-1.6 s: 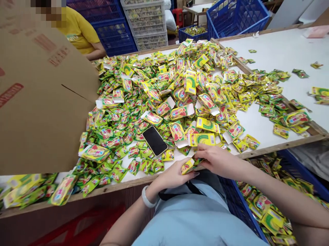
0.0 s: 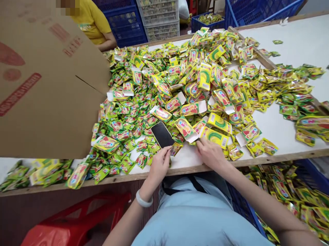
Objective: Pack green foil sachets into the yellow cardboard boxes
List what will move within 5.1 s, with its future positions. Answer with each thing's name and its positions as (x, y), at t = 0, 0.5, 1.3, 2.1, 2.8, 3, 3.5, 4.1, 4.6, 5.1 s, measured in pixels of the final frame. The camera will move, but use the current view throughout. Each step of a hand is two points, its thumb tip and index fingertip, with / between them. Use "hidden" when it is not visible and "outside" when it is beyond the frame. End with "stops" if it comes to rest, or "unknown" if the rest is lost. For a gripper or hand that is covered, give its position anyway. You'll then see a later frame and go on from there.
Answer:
yellow cardboard box: (185, 128) (185, 128) (183, 127) (193, 147) (198, 166) (200, 167) (315, 105) stops
bunch of green and yellow foil sachets: (176, 148) (191, 144) (213, 155) (222, 136) hidden hidden hidden hidden hidden hidden
bunch of green and yellow foil sachets: hidden hidden hidden hidden hidden hidden hidden (199, 150) (221, 160) (219, 155)
left hand: (171, 151)/(175, 147) (188, 145)/(188, 141) (182, 132)/(186, 125) (202, 161)/(198, 137) (207, 180)/(201, 145) (210, 184)/(204, 147) (177, 139)/(183, 134) (194, 144)/(198, 151) (216, 167)/(216, 151) (207, 151)/(214, 146)
right hand: (198, 147)/(196, 149) (195, 148)/(197, 152) (217, 158)/(217, 157) (220, 142)/(217, 138) (210, 166)/(206, 172) (211, 175)/(205, 176) (229, 150)/(227, 145) (204, 147)/(208, 149) (226, 164)/(225, 166) (219, 163)/(214, 156)

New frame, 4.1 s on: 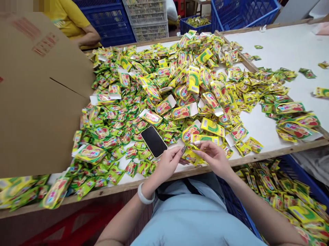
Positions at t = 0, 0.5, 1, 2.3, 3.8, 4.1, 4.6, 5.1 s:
yellow cardboard box: (205, 140) (205, 140) (208, 147) (200, 181) (274, 104) stops
yellow cardboard box: (191, 132) (191, 132) (191, 132) (191, 132) (191, 132) (191, 138) (197, 147) (196, 157)
bunch of green and yellow foil sachets: (191, 154) (212, 163) (211, 159) hidden hidden hidden hidden hidden
bunch of green and yellow foil sachets: hidden hidden hidden hidden (195, 151) (207, 145) (215, 139) (205, 156)
left hand: (186, 149)/(190, 155) (209, 171)/(208, 155) (199, 155)/(206, 150) (206, 198)/(201, 155) (195, 155)/(195, 151) (193, 144)/(190, 134) (199, 157)/(194, 144) (201, 167)/(197, 143)
right hand: (196, 152)/(200, 154) (218, 167)/(217, 169) (211, 167)/(206, 160) unknown

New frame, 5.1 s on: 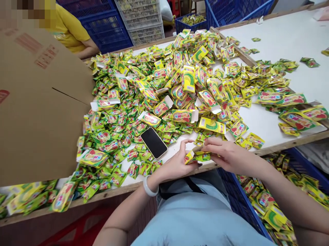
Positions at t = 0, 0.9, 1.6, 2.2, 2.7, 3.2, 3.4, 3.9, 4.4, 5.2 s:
yellow cardboard box: (190, 156) (203, 161) (294, 95) stops
yellow cardboard box: (184, 116) (184, 116) (184, 116) (184, 116) (184, 116) (184, 116) (184, 116) (194, 129) (204, 152) outside
bunch of green and yellow foil sachets: hidden hidden (199, 140) (210, 135) (206, 145) (207, 154) (210, 155) (224, 144) hidden hidden
left hand: (199, 165)/(195, 142) (213, 179)/(209, 151) (190, 148)/(198, 140) (192, 141)/(194, 136) (201, 145)/(200, 144) (205, 160)/(203, 156) (194, 150)/(205, 144) (191, 138)/(193, 131) (202, 164)/(200, 138) (213, 143)/(224, 138)
right hand: (210, 155)/(197, 154) (218, 168)/(212, 170) (208, 143)/(201, 137) (219, 133)/(217, 134) (212, 144)/(211, 145) (207, 157)/(207, 152) (208, 158)/(212, 163) (224, 145)/(223, 140) (204, 149)/(198, 151) (269, 131)/(281, 124)

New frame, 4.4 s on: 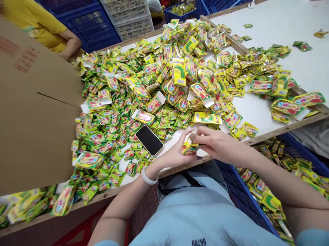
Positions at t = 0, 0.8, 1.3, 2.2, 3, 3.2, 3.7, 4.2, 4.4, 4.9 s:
yellow cardboard box: (189, 145) outside outside hidden hidden hidden hidden hidden hidden hidden
yellow cardboard box: (208, 118) (208, 118) (208, 118) (208, 118) (203, 139) (207, 142) (208, 146) (264, 104) stops
bunch of green and yellow foil sachets: hidden (216, 142) (210, 142) (230, 147) (215, 133) hidden hidden hidden hidden hidden
bunch of green and yellow foil sachets: hidden hidden hidden hidden hidden hidden hidden (218, 136) (215, 141) (202, 129)
left hand: (198, 158)/(195, 132) (209, 137)/(219, 131) (204, 131)/(206, 136) (223, 145)/(233, 126) (218, 153)/(214, 130) (215, 154)/(210, 124) (221, 163)/(215, 131) (183, 119)/(186, 115) (180, 118)/(182, 118) (202, 127)/(202, 131)
right hand: (198, 143)/(192, 145) (263, 121)/(274, 113) (215, 141)/(215, 140) (230, 148)/(229, 153) (216, 134)/(214, 135) (218, 143)/(210, 145) (217, 155)/(212, 159) (223, 135)/(231, 132) (217, 139)/(220, 136) (204, 130)/(211, 129)

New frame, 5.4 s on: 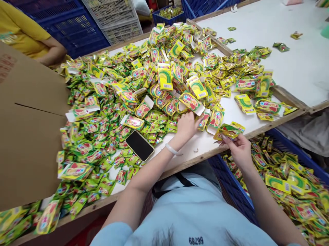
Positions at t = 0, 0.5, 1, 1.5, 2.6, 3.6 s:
yellow cardboard box: (204, 120) (184, 132) (185, 146) (183, 151) (268, 79) (268, 79)
bunch of green and yellow foil sachets: (227, 133) (217, 128) (197, 134) (191, 146) hidden hidden
bunch of green and yellow foil sachets: hidden hidden hidden hidden (228, 132) (194, 150)
left hand: (202, 120)/(195, 117) (190, 141)/(189, 136) (198, 159)/(192, 153) (194, 164)/(195, 140) (170, 132)/(176, 127) (195, 156)/(195, 138)
right hand: (220, 137)/(223, 136) (212, 133)/(214, 128) (199, 138)/(197, 135) (197, 150)/(194, 149) (225, 135)/(234, 132) (193, 148)/(193, 133)

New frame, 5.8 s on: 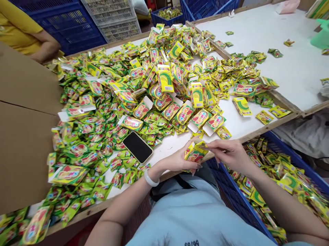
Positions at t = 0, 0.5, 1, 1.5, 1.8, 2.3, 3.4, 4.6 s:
yellow cardboard box: (194, 152) (196, 155) (278, 99) (278, 99) (278, 99) (278, 99) hidden hidden
yellow cardboard box: (199, 119) (199, 119) (199, 119) (199, 119) (199, 119) (199, 119) (169, 142) (193, 166)
bunch of green and yellow foil sachets: hidden hidden hidden (196, 146) (190, 156) (210, 145) (185, 155) hidden
left hand: (203, 169)/(204, 142) (204, 171)/(201, 138) (155, 128)/(158, 121) (182, 138)/(184, 136) (188, 147)/(193, 151) (208, 147)/(206, 131) (175, 143)/(179, 135) (205, 184)/(203, 153)
right hand: (208, 149)/(203, 152) (205, 159)/(204, 165) (232, 126)/(237, 121) (208, 142)/(204, 144) (195, 147)/(196, 152) (212, 149)/(210, 148) (190, 153)/(185, 150) (207, 167)/(201, 170)

